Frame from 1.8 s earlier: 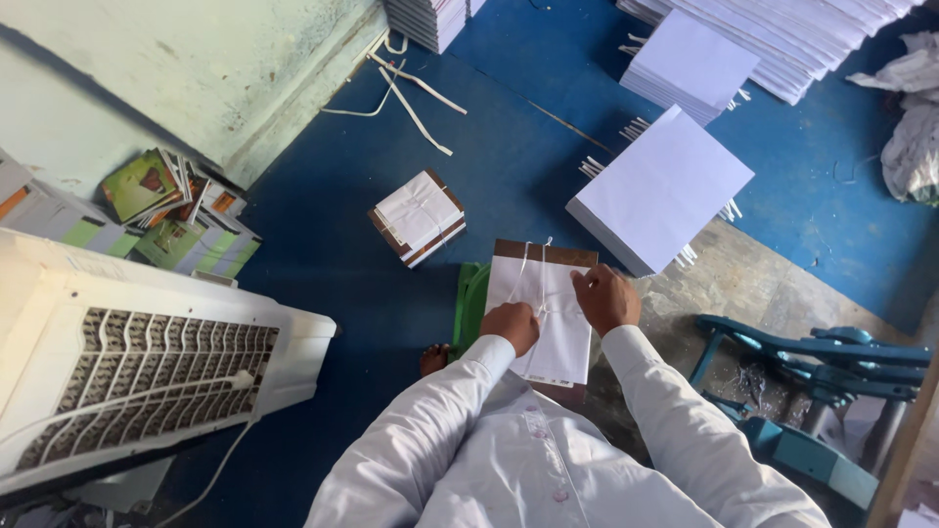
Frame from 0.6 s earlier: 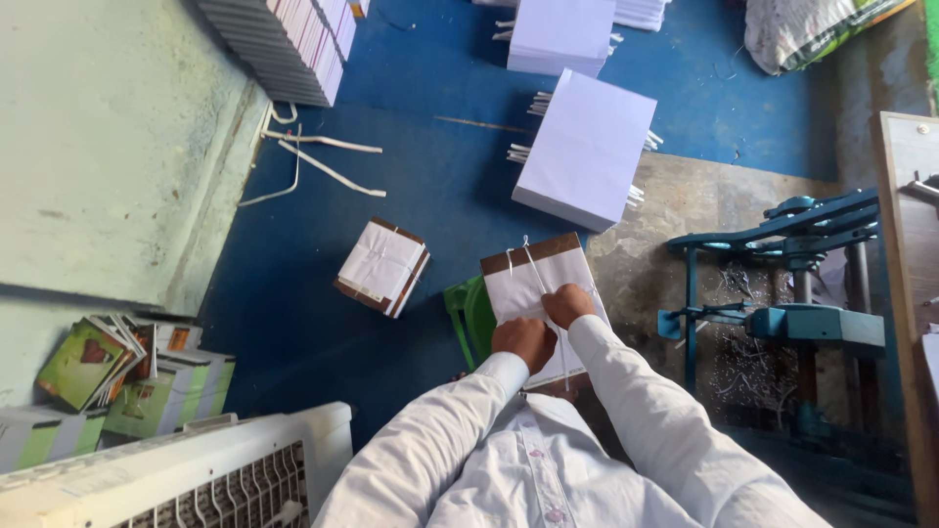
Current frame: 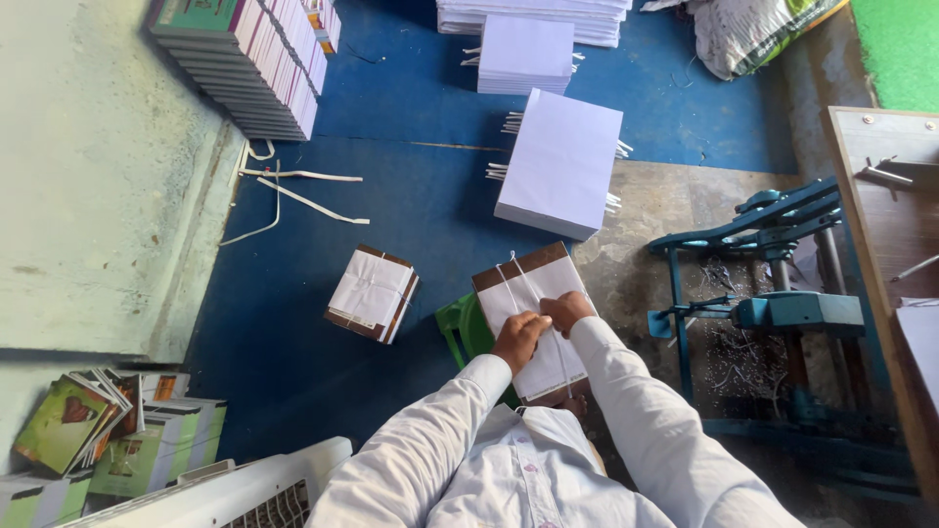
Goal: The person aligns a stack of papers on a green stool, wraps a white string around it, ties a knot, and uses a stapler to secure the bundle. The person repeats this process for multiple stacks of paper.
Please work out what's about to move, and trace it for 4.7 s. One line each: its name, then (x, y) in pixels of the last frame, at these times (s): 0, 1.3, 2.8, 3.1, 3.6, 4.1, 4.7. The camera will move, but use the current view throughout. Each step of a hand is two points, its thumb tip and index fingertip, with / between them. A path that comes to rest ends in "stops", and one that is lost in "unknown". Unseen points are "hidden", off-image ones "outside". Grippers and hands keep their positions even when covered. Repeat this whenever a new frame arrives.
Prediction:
thin metal knife: (888, 175) (888, 175) hidden hidden (904, 213) (804, 236) (585, 344)
length of white string: (540, 315) (528, 305) (538, 321) (532, 319) (519, 320) (517, 313) (525, 305)
left hand: (547, 319)/(545, 334) (527, 307)/(518, 325) (533, 318)/(529, 334) (530, 317)/(526, 331) (515, 321)/(508, 327) (503, 316)/(507, 322) (518, 300)/(520, 309)
right hand: (546, 306)/(553, 320) (603, 291)/(602, 303) (840, 182)/(868, 163) (859, 178)/(858, 190) (893, 197)/(899, 202) (779, 237)/(766, 238) (568, 346)/(565, 357)

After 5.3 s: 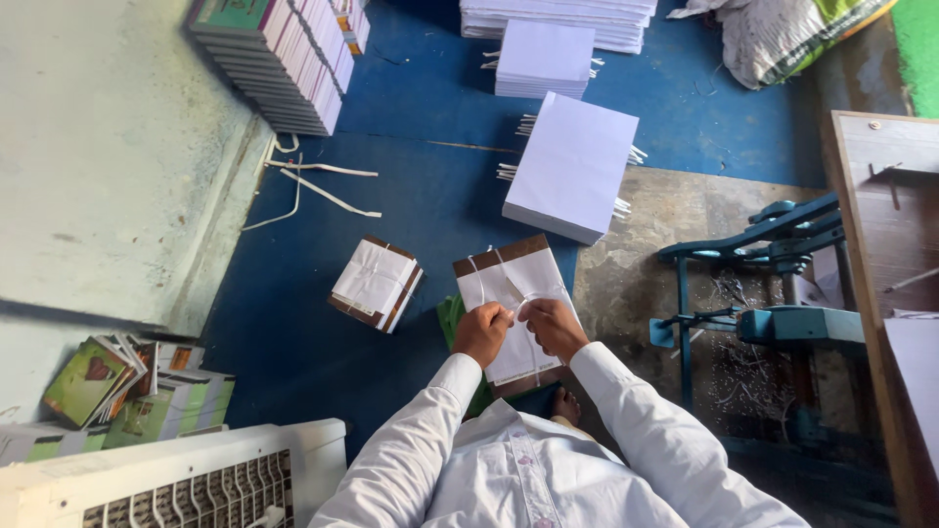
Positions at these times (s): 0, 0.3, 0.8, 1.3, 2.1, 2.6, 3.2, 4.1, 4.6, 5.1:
large tied paper bundle with brown ends: (518, 308) (518, 308) (518, 308) (518, 308) (518, 308) (518, 308) (518, 308) (518, 308) (518, 308) (535, 293)
thin metal knife: (525, 314) (532, 307) (705, 253) (691, 293) (869, 246) (903, 190) stops
length of white string: (511, 311) (520, 306) (480, 290) (479, 256) (554, 201) (590, 220) (641, 241) (587, 280) (612, 294) (598, 295)
left hand: (510, 311)/(508, 319) (515, 307)/(516, 317) (485, 299)/(481, 305) (479, 264)/(476, 268) (563, 208)/(556, 213) (603, 231)/(595, 236) (642, 250)/(639, 264) (531, 307)/(535, 314) (513, 329)/(507, 333) (524, 282)/(530, 284)
right hand: (525, 309)/(521, 321) (530, 307)/(527, 318) (703, 250)/(688, 261) (685, 281)/(671, 291) (861, 239)/(875, 244) (902, 221)/(929, 224) (681, 282)/(683, 254) (617, 260)/(609, 257) (623, 264)/(607, 278) (600, 277)/(591, 286)

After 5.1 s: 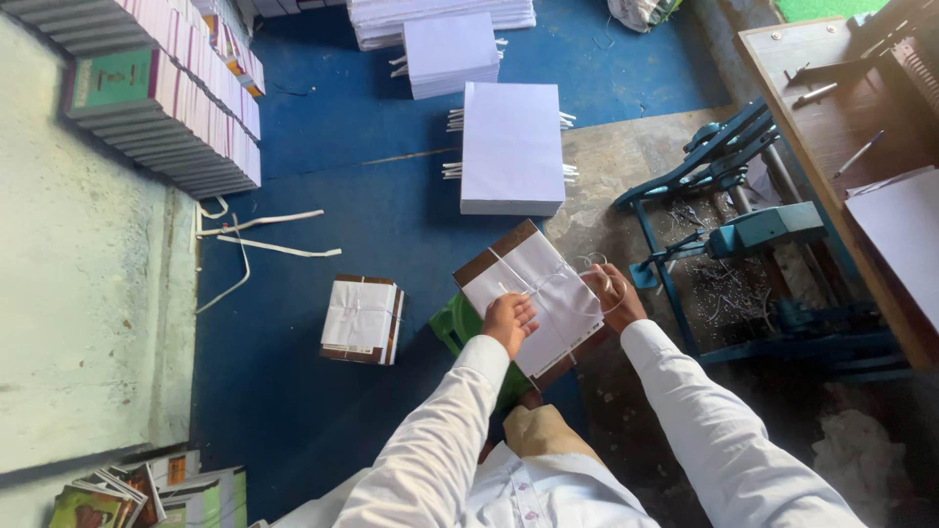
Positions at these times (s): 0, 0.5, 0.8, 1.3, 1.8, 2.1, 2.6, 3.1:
large tied paper bundle with brown ends: (534, 302) (533, 318) (534, 325) (542, 327) (536, 324) (521, 331) (416, 363) (329, 368)
length of white string: (596, 286) (590, 301) (600, 308) (601, 311) (597, 304) (600, 307) (562, 336) (533, 372)
left hand: (520, 296)/(525, 294) (524, 294)/(527, 304) (527, 298)/(526, 307) (528, 301)/(532, 310) (525, 296)/(527, 300) (511, 305)/(504, 316) (419, 339)/(409, 350) (346, 355)/(338, 358)
right hand: (593, 269)/(585, 279) (586, 290)/(582, 298) (593, 293)/(586, 298) (596, 293)/(585, 299) (594, 289)/(585, 294) (598, 289)/(586, 298) (557, 315)/(550, 323) (527, 355)/(523, 363)

